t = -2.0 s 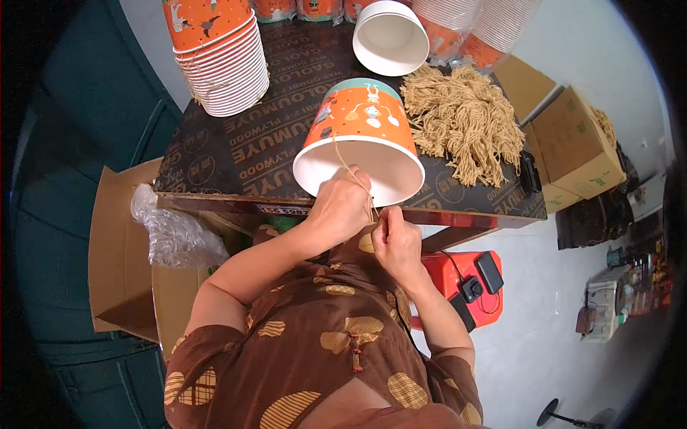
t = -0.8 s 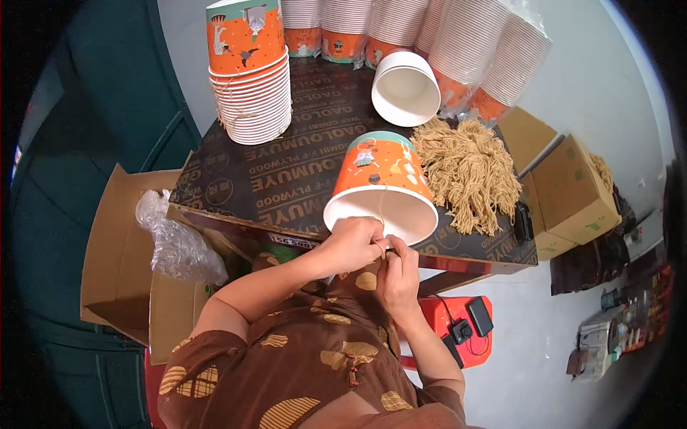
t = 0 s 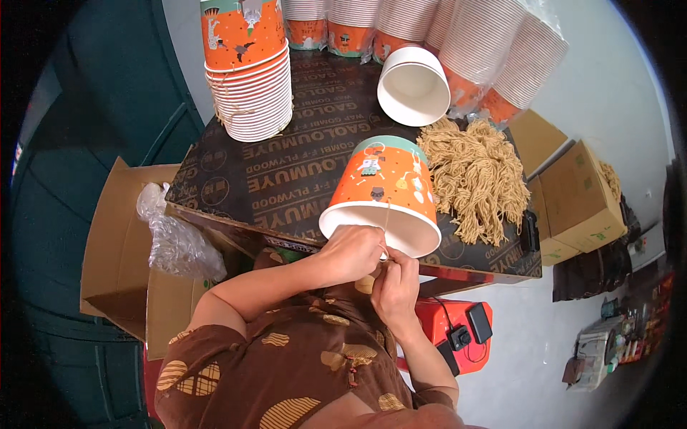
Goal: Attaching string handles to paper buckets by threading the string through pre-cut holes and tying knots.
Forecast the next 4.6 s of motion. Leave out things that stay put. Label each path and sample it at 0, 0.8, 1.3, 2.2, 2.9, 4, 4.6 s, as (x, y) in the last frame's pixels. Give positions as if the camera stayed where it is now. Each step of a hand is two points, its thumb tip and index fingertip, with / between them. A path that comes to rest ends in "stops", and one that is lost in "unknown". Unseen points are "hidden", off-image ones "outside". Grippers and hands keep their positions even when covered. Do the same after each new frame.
left hand: (375, 246)/(374, 249) (374, 246)/(375, 246) (377, 240)/(383, 238) (360, 247)/(362, 237) (369, 247)/(370, 249) (370, 252)/(366, 253) (364, 256)/(361, 252)

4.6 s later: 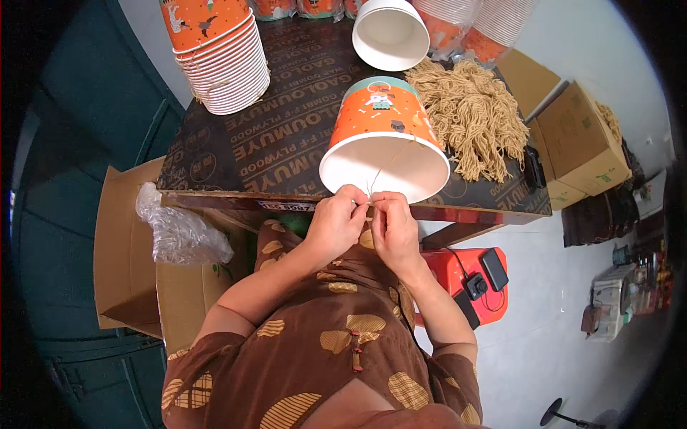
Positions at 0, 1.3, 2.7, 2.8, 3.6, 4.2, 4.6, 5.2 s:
orange Halloween paper bucket: (384, 137) (384, 137) (392, 140) (391, 140) (388, 138) (387, 139) (390, 140) (398, 142)
tan twine string: (375, 182) (381, 186) (383, 184) (383, 184) (396, 182) (398, 183) stops

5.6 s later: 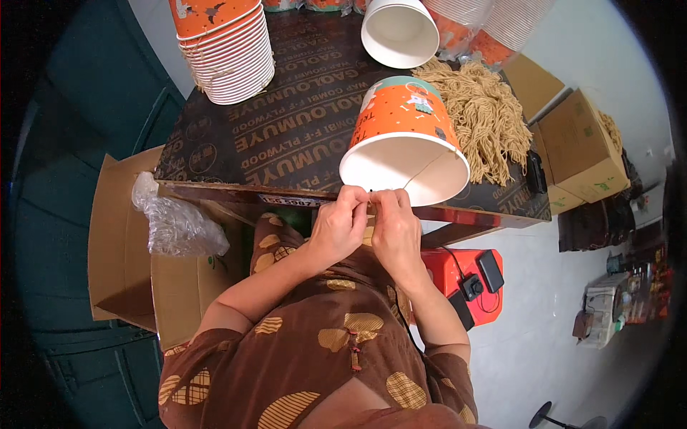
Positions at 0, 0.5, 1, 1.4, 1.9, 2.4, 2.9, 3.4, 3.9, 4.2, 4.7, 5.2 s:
orange Halloween paper bucket: (405, 139) (402, 137) (399, 136) (396, 136) (400, 139) (406, 142) (399, 140) (392, 140) (387, 138) stops
tan twine string: (409, 181) (408, 181) (405, 182) (405, 183) (409, 182) (422, 185) (413, 181) (391, 190) (385, 197) (385, 196) (379, 193) (383, 197)
left hand: (359, 204)/(360, 194) (361, 211)/(360, 198) (363, 204)/(363, 200) (362, 209)/(357, 203) (356, 210)/(355, 206) (353, 213)/(353, 211) (350, 219)/(343, 206) (346, 177)/(319, 174) (353, 219)/(354, 225) (362, 208)/(369, 220) (359, 210)/(366, 222) (363, 206)/(368, 220)
right hand: (380, 212)/(376, 198) (380, 211)/(376, 197) (379, 210)/(376, 198) (385, 214)/(382, 195) (390, 212)/(390, 197) (390, 203)/(396, 198) (390, 210)/(388, 196) (375, 216)/(373, 206) (379, 226)/(382, 216) (378, 226)/(380, 219) (373, 224)/(369, 220) (376, 224)/(372, 223)

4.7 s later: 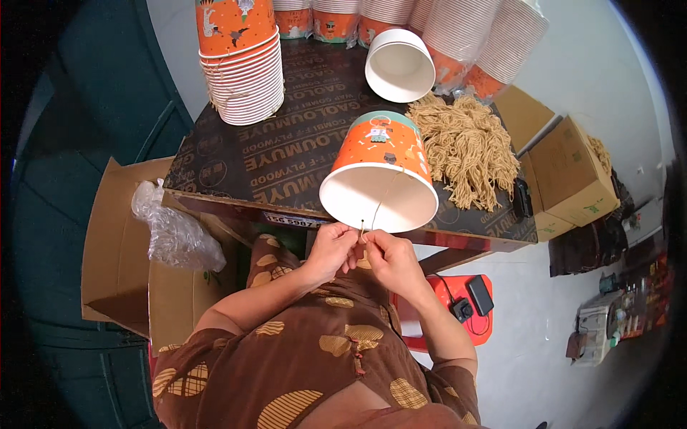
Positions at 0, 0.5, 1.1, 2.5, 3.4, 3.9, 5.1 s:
orange Halloween paper bucket: (380, 169) (380, 168) (382, 177) (398, 190) (120, 63) outside (249, 6)
tan twine string: (375, 217) (379, 220) (386, 219) hidden (150, 147) hidden hidden
left hand: (356, 232)/(362, 243) (360, 227)/(364, 241) (354, 232)/(360, 240) (349, 257)/(357, 141) (131, 83)/(86, 45) outside (262, 24)/outside
right hand: (368, 244)/(365, 240) (371, 245)/(367, 244) (367, 242)/(361, 244) (370, 261)/(367, 264) (450, 200)/(444, 191) (447, 200)/(440, 193) (444, 201)/(441, 193)

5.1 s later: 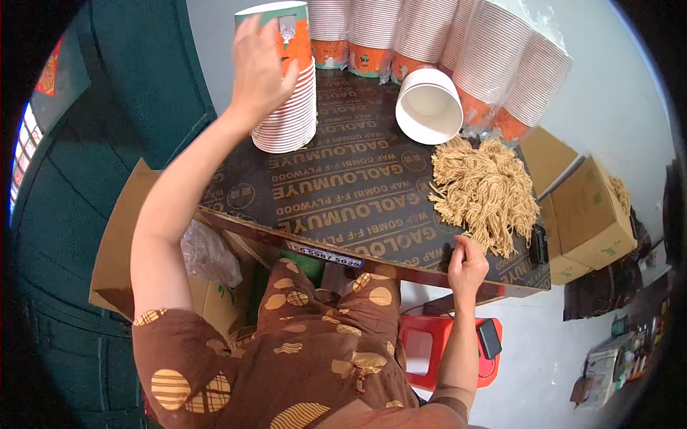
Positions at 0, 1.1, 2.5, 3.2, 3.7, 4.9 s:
orange Halloween paper bucket: (286, 35) (295, 46) stops
orange Halloween paper bucket: (429, 110) (429, 110) (428, 113) (407, 145) (362, 174) (400, 217)
left hand: (297, 57)/(276, 19) (235, 97)/(225, 94) (408, 88)/(410, 83) (396, 114)/(398, 105) (330, 151)/(338, 126) (325, 258)/(317, 236)
right hand: (462, 246)/(459, 238) (458, 247)/(455, 239) (455, 247)/(454, 241) (456, 244)/(455, 240) (460, 240)/(457, 236) (402, 265)/(389, 262)

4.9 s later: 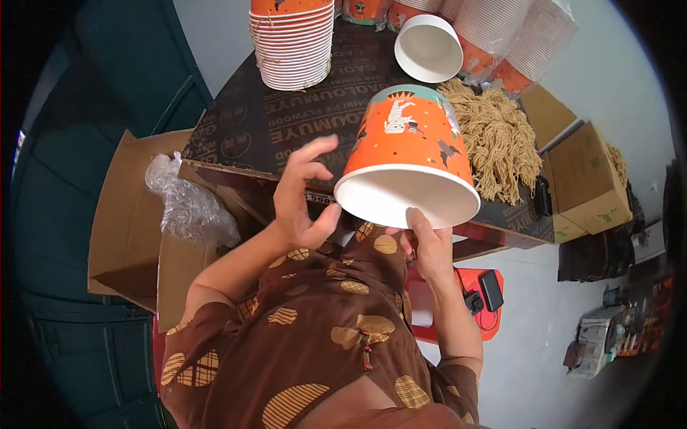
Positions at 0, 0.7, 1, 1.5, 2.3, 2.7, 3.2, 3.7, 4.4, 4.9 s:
orange Halloween paper bucket: (408, 157) (391, 158) (386, 162) (389, 163) (385, 156) (412, 166) (414, 164) (418, 139) (417, 112) (417, 112)
left hand: (333, 200)/(324, 176) (358, 217)/(363, 212) (356, 219)/(361, 217) (356, 217)/(360, 218) (359, 212)/(362, 221) (367, 214)/(369, 222) (369, 214)/(374, 216) (364, 156)/(357, 175) (374, 189)/(391, 220) (342, 191)/(363, 213)
right hand: (412, 207)/(398, 204) (402, 209)/(381, 213) (397, 208)/(377, 213) (389, 208)/(376, 213) (385, 224)/(385, 215) (382, 219)/(384, 210) (378, 225)/(383, 214) (411, 230)/(415, 227) (399, 222)/(400, 216) (422, 205)/(418, 197)

